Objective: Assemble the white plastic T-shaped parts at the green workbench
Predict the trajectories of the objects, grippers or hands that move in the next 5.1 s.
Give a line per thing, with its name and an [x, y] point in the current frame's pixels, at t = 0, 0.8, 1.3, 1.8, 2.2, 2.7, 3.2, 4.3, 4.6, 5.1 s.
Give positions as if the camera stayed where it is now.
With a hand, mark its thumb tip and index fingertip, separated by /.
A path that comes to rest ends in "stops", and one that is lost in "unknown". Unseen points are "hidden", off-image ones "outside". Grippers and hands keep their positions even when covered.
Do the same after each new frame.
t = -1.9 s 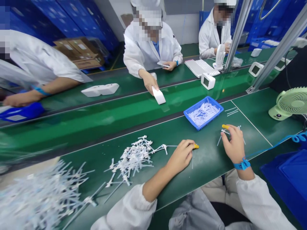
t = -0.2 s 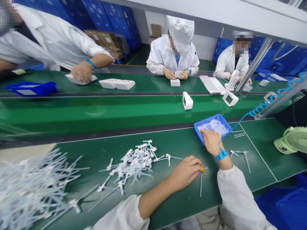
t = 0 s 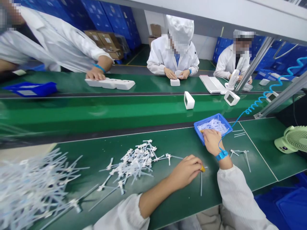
short translucent tube: hidden [212, 138] [205, 165] [204, 169] hidden hidden hidden hidden hidden hidden
left hand: [199, 171]/[203, 173] [201, 170]/[205, 168] [198, 167]/[202, 165] [198, 173]/[199, 170] stops
right hand: [205, 134]/[200, 135] [212, 142]/[212, 136] [209, 166]/[206, 165] [206, 170]/[204, 169] [206, 170]/[204, 170] [206, 169]/[204, 171] [206, 171]/[204, 172] [205, 171]/[202, 174] stops

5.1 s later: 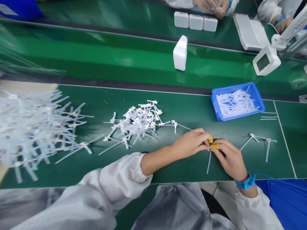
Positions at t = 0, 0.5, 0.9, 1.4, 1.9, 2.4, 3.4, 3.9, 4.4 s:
white T-shaped connector with tubes: [210, 149] [210, 147] [209, 140] [210, 148] [210, 148] [211, 145] [210, 147] [216, 146] hidden
short translucent tube: hidden [215, 146] [217, 140] hidden hidden hidden hidden hidden hidden
left hand: [209, 149]/[209, 145] [209, 148]/[210, 144] [208, 142]/[208, 141] [212, 151]/[208, 151] [212, 150]/[208, 151] [213, 148]/[210, 151] [213, 148]/[210, 151] [216, 155]/[216, 151] [179, 133]/[188, 125]
right hand: [213, 149]/[209, 150] [219, 145]/[215, 142] [224, 143]/[221, 139] [217, 150]/[212, 149] [218, 151]/[214, 151] [219, 150]/[214, 150] [217, 151]/[210, 151] [221, 152]/[216, 146] unknown

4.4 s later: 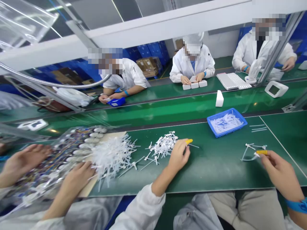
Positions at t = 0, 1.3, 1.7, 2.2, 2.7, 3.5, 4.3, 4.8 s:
white T-shaped connector with tubes: [188, 143] [214, 155] [215, 156] [215, 155] [209, 152] [210, 159] [213, 158] [215, 162]
white T-shaped connector with tubes: hidden hidden hidden hidden [221, 157] [223, 153] [220, 155] [214, 153]
left hand: [188, 148]/[193, 142] [214, 157]/[216, 157] [214, 157]/[219, 154] [214, 159]/[221, 151] [211, 148]/[213, 152] [212, 158]/[216, 155] [213, 158]/[213, 158] [215, 167]/[214, 163]

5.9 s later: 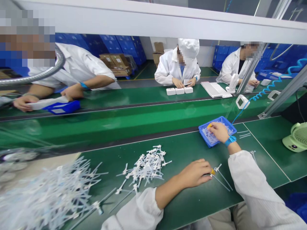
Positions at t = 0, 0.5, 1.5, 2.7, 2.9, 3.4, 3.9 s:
short translucent tube: hidden hidden [220, 146] [220, 172] [223, 171] [214, 179] [214, 179]
left hand: [213, 179]/[211, 177] [213, 180]/[210, 178] [210, 173]/[211, 173] [211, 176]/[212, 173] [212, 178]/[212, 175] [214, 183]/[211, 178] [214, 183]/[212, 177]
right hand: [209, 129]/[208, 130] [210, 130]/[210, 131] [222, 145]/[220, 145] [224, 172]/[220, 174] [226, 172]/[222, 172] [217, 180]/[215, 183] [216, 179]/[216, 184]

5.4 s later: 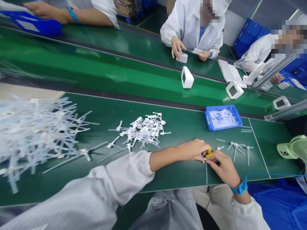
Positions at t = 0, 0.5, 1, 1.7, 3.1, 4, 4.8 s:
white T-shaped connector with tubes: [206, 160] [206, 161] [205, 162] [205, 162] [206, 149] [203, 141] [203, 141]
white T-shaped connector with tubes: [219, 149] [219, 149] [219, 149] [219, 149] [220, 149] [220, 157] [211, 163]
short translucent tube: [210, 159] [209, 160] [209, 161] hidden [210, 146] [206, 143] [206, 143]
short translucent tube: [221, 140] [221, 140] [221, 140] [221, 140] hidden [225, 156] [216, 162]
left hand: [207, 163]/[204, 156] [207, 162]/[204, 157] [206, 162]/[204, 157] [206, 162]/[203, 157] [206, 149]/[205, 150] [206, 171]/[212, 162] [207, 165]/[208, 166]
right hand: [208, 159]/[207, 162] [206, 158]/[207, 166] [207, 159]/[208, 164] [207, 159]/[206, 165] [225, 149]/[222, 150] [224, 157]/[222, 156] [217, 163]/[216, 163]

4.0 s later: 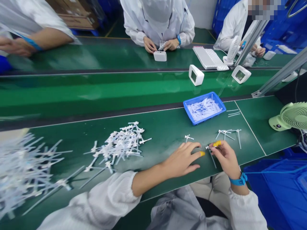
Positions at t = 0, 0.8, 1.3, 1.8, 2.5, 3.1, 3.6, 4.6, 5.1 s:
white T-shaped connector with tubes: [208, 148] [200, 157] [199, 158] [199, 158] stops
short translucent tube: [213, 146] [204, 155] [201, 157] hidden hidden hidden hidden hidden [202, 154]
left hand: [198, 166]/[202, 155] [197, 160]/[198, 160] [196, 159]/[196, 157] [196, 159]/[196, 157] [197, 159]/[196, 155] [198, 158]/[196, 155] [199, 158]/[197, 154] [199, 159]/[196, 155] [197, 157]/[197, 154]
right hand: [212, 148]/[211, 147] [206, 155]/[205, 155] [204, 157]/[203, 158] [203, 157]/[203, 159] [202, 156]/[202, 159] [202, 156]/[200, 158] [201, 156]/[199, 160] [202, 156]/[201, 163] [207, 152]/[205, 152]

